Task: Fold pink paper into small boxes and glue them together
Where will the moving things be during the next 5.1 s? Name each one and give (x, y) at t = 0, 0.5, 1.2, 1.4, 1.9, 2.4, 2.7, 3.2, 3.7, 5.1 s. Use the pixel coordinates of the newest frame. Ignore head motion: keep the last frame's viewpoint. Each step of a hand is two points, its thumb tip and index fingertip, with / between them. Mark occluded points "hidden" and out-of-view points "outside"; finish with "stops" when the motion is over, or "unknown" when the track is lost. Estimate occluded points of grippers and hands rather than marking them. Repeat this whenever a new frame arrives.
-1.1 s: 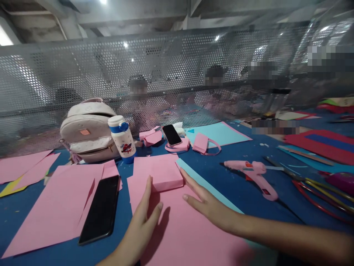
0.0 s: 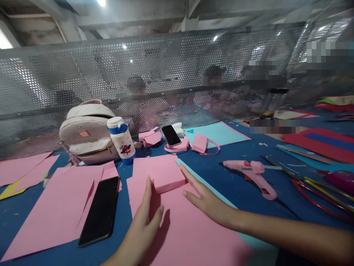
pink paper box with flap: (168, 177) (169, 178) (165, 176) (163, 177) (165, 176) (161, 184) (162, 186) (163, 186) (162, 186) (171, 193)
left hand: (161, 205)/(150, 179) (163, 209)/(151, 184) (161, 207)/(149, 180) (158, 199)/(145, 174) (160, 202)/(152, 176) (161, 199)/(153, 175) (159, 200)/(155, 178) (160, 200)/(155, 178) (159, 199)/(155, 177) (153, 198)/(161, 200)
right hand: (180, 191)/(180, 163) (183, 190)/(181, 164) (185, 191)/(183, 164) (186, 187)/(181, 165) (189, 180)/(179, 163) (194, 205)/(174, 187) (195, 209)/(172, 194) (195, 208)/(170, 195) (194, 209)/(169, 195) (189, 192)/(184, 195)

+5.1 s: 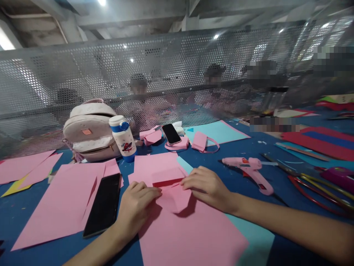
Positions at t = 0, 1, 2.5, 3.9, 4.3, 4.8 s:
pink paper box with flap: (171, 188) (169, 177) stops
left hand: (154, 193)/(162, 194) (156, 183)/(159, 176) (158, 185)/(161, 182) (164, 186)/(166, 190) (164, 185)/(167, 189) (168, 184)/(171, 190)
right hand: (189, 187)/(183, 189) (183, 177)/(179, 177) (182, 179)/(180, 178) (178, 181)/(180, 185) (174, 183)/(176, 186) (172, 184)/(174, 186)

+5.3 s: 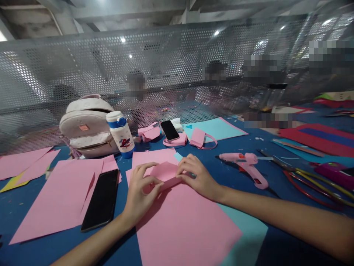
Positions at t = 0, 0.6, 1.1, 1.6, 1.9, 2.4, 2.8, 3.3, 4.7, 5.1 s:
pink paper box with flap: (166, 176) (167, 175) (166, 173) (166, 174) (167, 172) (166, 174) (159, 175) (165, 172) (166, 182) (167, 179)
left hand: (160, 180)/(163, 186) (156, 181)/(158, 187) (154, 179)/(156, 186) (153, 178)/(155, 181) (153, 178)/(151, 164) (154, 176)/(149, 160) (165, 191)/(154, 159) (154, 180)/(151, 158) (156, 187)/(153, 160) (158, 191)/(157, 162)
right hand: (175, 174)/(178, 178) (179, 169)/(182, 175) (178, 168)/(182, 172) (178, 169)/(181, 172) (182, 165)/(178, 161) (180, 175)/(176, 170) (181, 197)/(164, 188) (182, 164)/(181, 164) (185, 183)/(177, 171) (182, 175)/(176, 166)

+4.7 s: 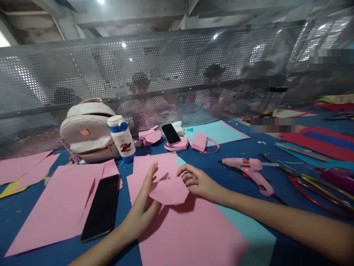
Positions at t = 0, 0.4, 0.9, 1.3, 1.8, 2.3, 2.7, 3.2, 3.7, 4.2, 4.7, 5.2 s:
pink paper box with flap: (168, 189) (169, 186) (180, 203) (177, 210) (179, 223) (179, 222) (180, 207) (176, 206) (178, 209) (179, 209) (180, 211) (181, 212)
left hand: (158, 195)/(154, 166) (160, 199)/(159, 168) (176, 222)/(170, 177) (181, 246)/(169, 177) (176, 265)/(169, 179) (168, 260)/(169, 179) (166, 226)/(170, 173) (159, 206)/(163, 169) (162, 211)/(163, 170) (167, 219)/(166, 170) (167, 217)/(168, 172) (169, 216)/(168, 172)
right hand: (188, 190)/(179, 177) (184, 181)/(178, 172) (183, 173)/(180, 175) (182, 183)/(176, 181) (182, 203)/(178, 199) (181, 196)/(184, 197) (182, 183)/(185, 186) (183, 187)/(182, 188) (186, 197)/(183, 200) (187, 201)/(184, 205) (186, 209)/(186, 214) (186, 212)/(185, 216)

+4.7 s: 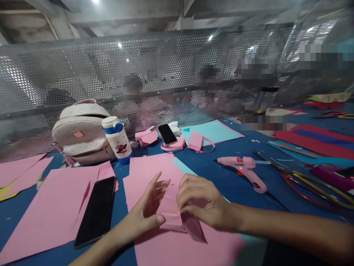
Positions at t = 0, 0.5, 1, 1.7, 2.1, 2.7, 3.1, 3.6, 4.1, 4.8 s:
pink paper box with flap: (175, 211) (176, 212) (171, 200) (161, 195) (163, 196) (172, 214) (174, 227) (171, 201) (178, 223) (178, 227)
left hand: (162, 218)/(163, 173) (164, 217)/(163, 173) (150, 190)/(159, 170) (157, 193)/(147, 168) (153, 186)/(159, 189) (163, 202)/(163, 204) (165, 209)/(162, 211) (155, 187)/(154, 194) (162, 209)/(151, 208) (160, 209)/(168, 212)
right hand: (180, 210)/(180, 215) (180, 213)/(180, 217) (178, 179)/(183, 184) (179, 177)/(175, 177) (177, 196)/(168, 183) (179, 173)/(174, 182) (174, 206)/(183, 200) (175, 181)/(183, 184) (177, 203)/(184, 199) (178, 201)/(171, 208)

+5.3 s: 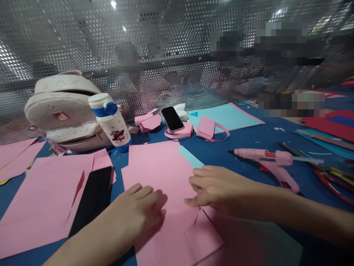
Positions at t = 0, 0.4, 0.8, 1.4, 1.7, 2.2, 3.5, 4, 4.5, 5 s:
pink paper box with flap: (185, 235) (186, 236) (189, 232) (184, 222) (184, 217) (175, 214) (191, 239) (191, 242) (190, 244) (191, 245)
left hand: (163, 208)/(162, 214) (152, 218)/(147, 224) (156, 215)/(156, 220) (177, 240)/(184, 233) outside/(173, 175) outside/(165, 169) (175, 212)/(183, 210) (168, 207)/(165, 213) (166, 214)/(175, 212) (169, 214)/(174, 214)
right hand: (200, 196)/(190, 206) (205, 200)/(205, 209) (199, 192)/(195, 199) (192, 178)/(180, 183) (185, 185)/(190, 182) (181, 194)/(184, 190) (188, 189)/(189, 189) (186, 208)/(199, 203) (181, 208)/(179, 208) (187, 205)/(181, 214)

